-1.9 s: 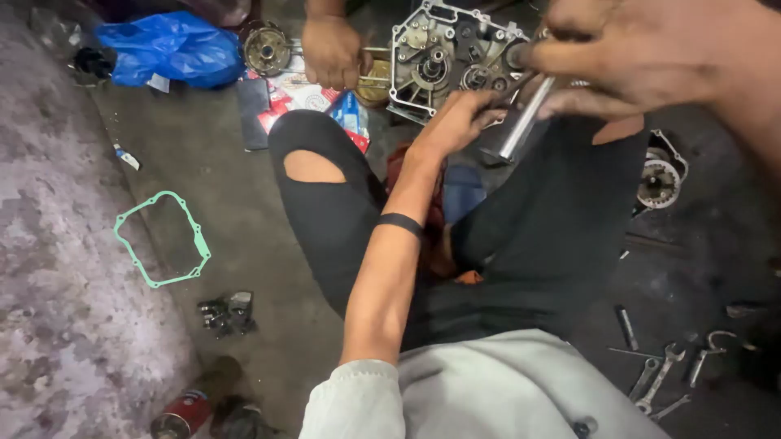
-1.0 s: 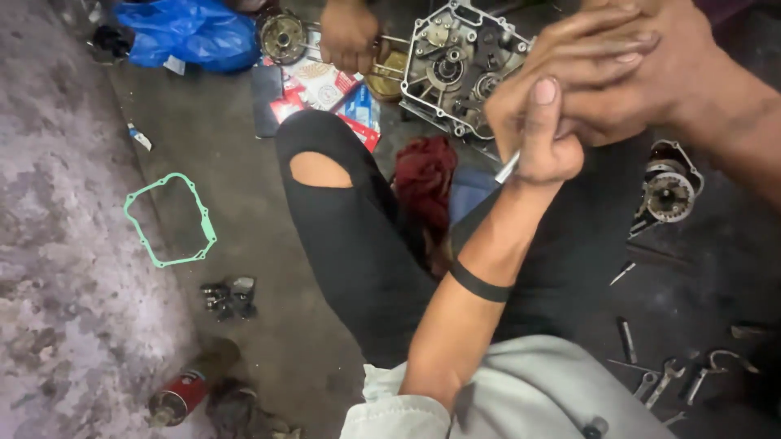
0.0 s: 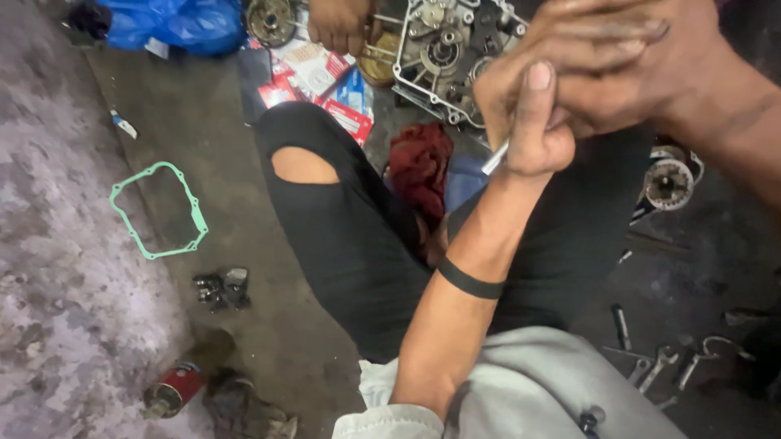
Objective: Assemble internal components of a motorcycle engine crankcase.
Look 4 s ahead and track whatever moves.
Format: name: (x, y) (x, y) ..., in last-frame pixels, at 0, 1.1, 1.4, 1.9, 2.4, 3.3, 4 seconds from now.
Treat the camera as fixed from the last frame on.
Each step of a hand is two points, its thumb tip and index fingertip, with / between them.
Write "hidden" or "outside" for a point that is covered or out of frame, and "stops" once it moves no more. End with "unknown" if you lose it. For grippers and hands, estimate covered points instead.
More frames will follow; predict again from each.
open aluminium engine crankcase: (454, 59) (474, 48) (473, 58) (458, 61) (450, 54) stops
steel T-handle socket wrench: (497, 159) (612, 322) (624, 339) hidden hidden hidden hidden
left hand: (541, 68)/(621, 60) (487, 133)/(502, 88) (487, 140)/(490, 107) (485, 119)/(483, 104) (465, 117)/(466, 102) (476, 111)/(459, 90) (476, 112)/(459, 88)

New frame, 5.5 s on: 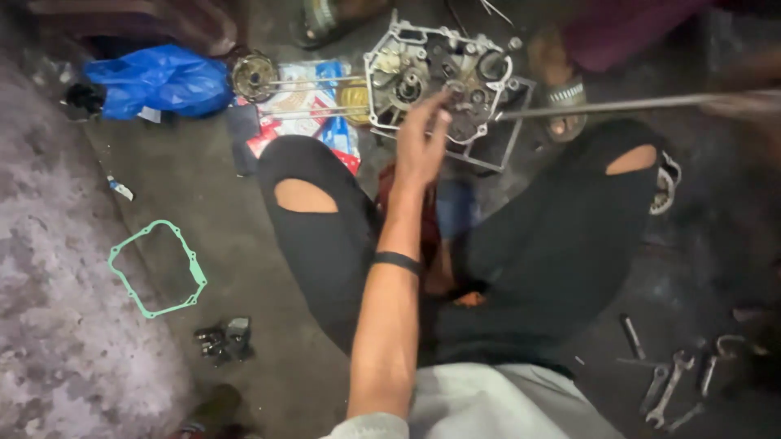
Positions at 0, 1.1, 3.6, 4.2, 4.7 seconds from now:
steel T-handle socket wrench: (653, 104) (552, 115) (667, 147) (581, 190) (539, 177)
left hand: (445, 113)/(445, 94) (476, 142)/(468, 122) (471, 109)/(469, 90) (496, 168)/(498, 162) (438, 139)/(426, 145)
right hand: (681, 107)/(687, 87) (576, 75)/(585, 102) outside (629, 174)/(580, 189) (536, 178)/(521, 207)

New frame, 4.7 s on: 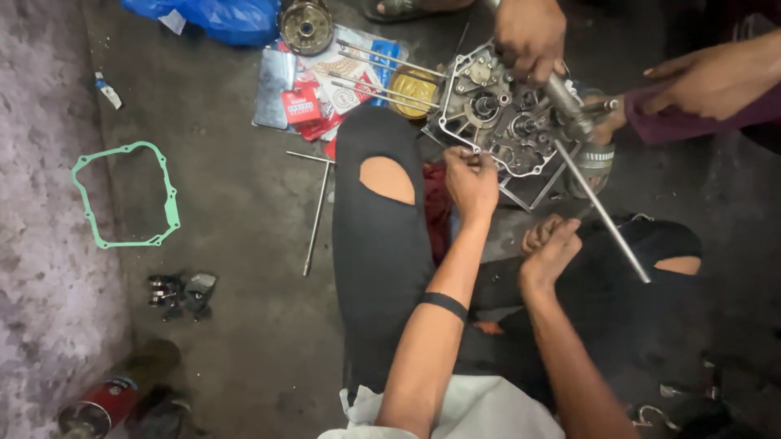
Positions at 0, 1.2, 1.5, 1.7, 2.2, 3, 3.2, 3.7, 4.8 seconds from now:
open aluminium engine crankcase: (508, 112) (500, 110) (500, 109) (500, 112) (516, 102) (521, 113) (525, 112) (506, 121) (523, 108)
steel T-handle socket wrench: (580, 219) (573, 213) (570, 208) (538, 207) hidden hidden hidden hidden hidden
left hand: (486, 152)/(471, 153) (488, 152)/(460, 144) (497, 152)/(460, 145) (501, 155)/(456, 147) (513, 148)/(492, 115) (498, 135)/(440, 79) (508, 131)/(444, 71) (482, 126)/(440, 79) (508, 128)/(445, 71)
right hand: (579, 221)/(549, 241) (573, 217)/(543, 236) (565, 213)/(536, 237) (541, 201)/(521, 227) (658, 267)/(631, 267) (610, 187)/(612, 150) (516, 91)/(507, 64) (512, 104)/(494, 76) (538, 156)/(541, 137)

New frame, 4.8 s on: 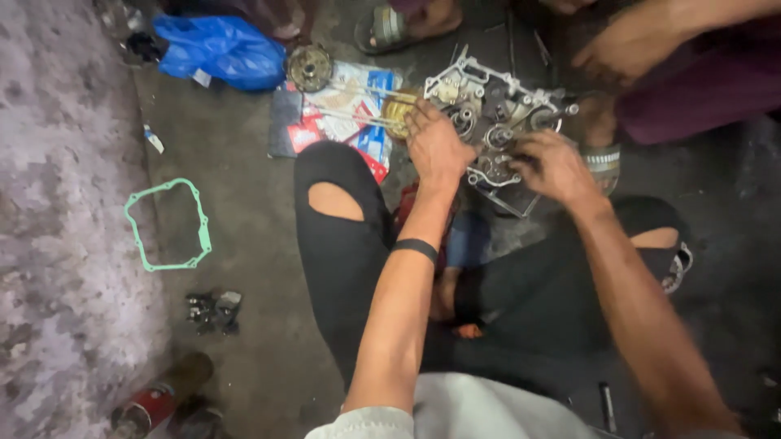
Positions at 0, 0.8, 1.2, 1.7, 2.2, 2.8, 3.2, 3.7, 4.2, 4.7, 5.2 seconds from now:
left hand: (482, 142)/(416, 96) (473, 141)/(413, 94) (471, 142)/(414, 97) (469, 145)/(415, 98) (469, 141)/(414, 98) (479, 150)/(410, 98) (467, 141)/(413, 100) (458, 135)/(418, 97) (471, 134)/(421, 98) (471, 135)/(421, 100) (474, 149)/(427, 90)
right hand: (514, 166)/(515, 148) (499, 132)/(511, 131) (498, 136)/(510, 135) (494, 130)/(512, 136) (512, 169)/(511, 155) (507, 164)/(513, 151) (513, 159)/(515, 143) (489, 160)/(487, 142) (487, 122)/(445, 80) (494, 129)/(447, 87) (492, 137)/(447, 82)

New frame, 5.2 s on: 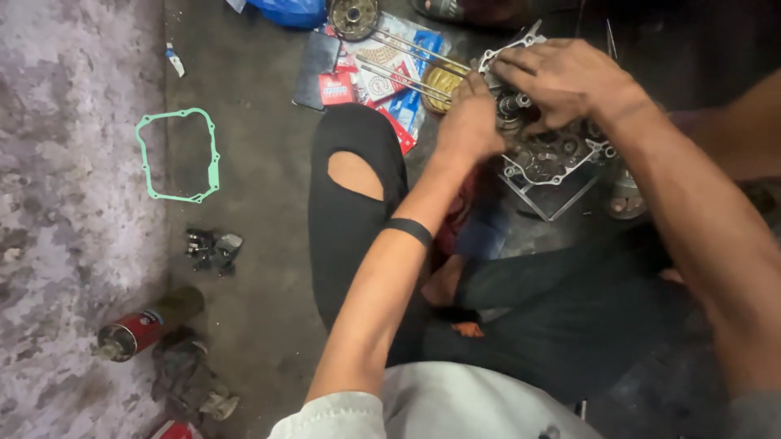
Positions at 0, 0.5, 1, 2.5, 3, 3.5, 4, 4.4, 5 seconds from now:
open aluminium engine crankcase: (539, 117) (541, 119) (541, 101) (499, 149) (509, 146) (505, 155) (507, 151) (497, 141) (490, 139)
left hand: (510, 139)/(473, 66) (501, 137)/(471, 66) (425, 138)/(438, 145) (491, 178)/(494, 174) (502, 162)/(506, 159) (491, 154)/(505, 149) (497, 160)/(506, 152) (499, 157)/(512, 148) (500, 164)/(512, 157)
right hand: (533, 130)/(499, 61) (532, 132)/(501, 64) (541, 127)/(511, 47) (513, 127)/(513, 118) (495, 95)/(476, 98) (489, 125)/(475, 87) (498, 114)/(488, 84) (497, 124)/(487, 93) (493, 102)/(482, 78)

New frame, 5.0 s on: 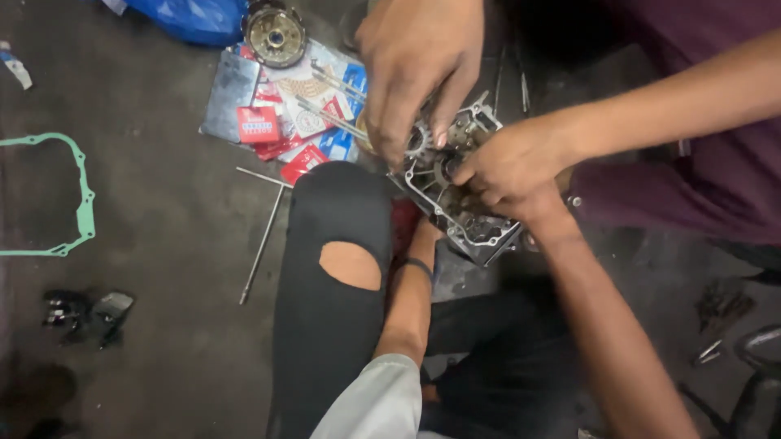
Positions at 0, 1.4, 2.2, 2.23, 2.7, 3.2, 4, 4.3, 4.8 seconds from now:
open aluminium engine crankcase: (456, 185) (467, 187) (456, 174) (455, 179) (452, 185) (445, 184) (449, 185) (458, 178) (467, 173)
left hand: (451, 199)/(463, 193) (443, 195)/(456, 197) (437, 191)/(442, 194) (435, 192)/(441, 194) (431, 192)/(441, 192) (429, 200)/(436, 198) (425, 204)/(430, 198) (419, 200)/(425, 201) (399, 177)/(422, 167)
right hand: (491, 174)/(478, 143) (511, 146)/(477, 136) (483, 190)/(490, 159) (482, 190)/(488, 160) (484, 170)/(479, 148) (478, 164)/(469, 153) (479, 183)/(471, 155) (475, 210)/(479, 179) (498, 216)/(516, 185)

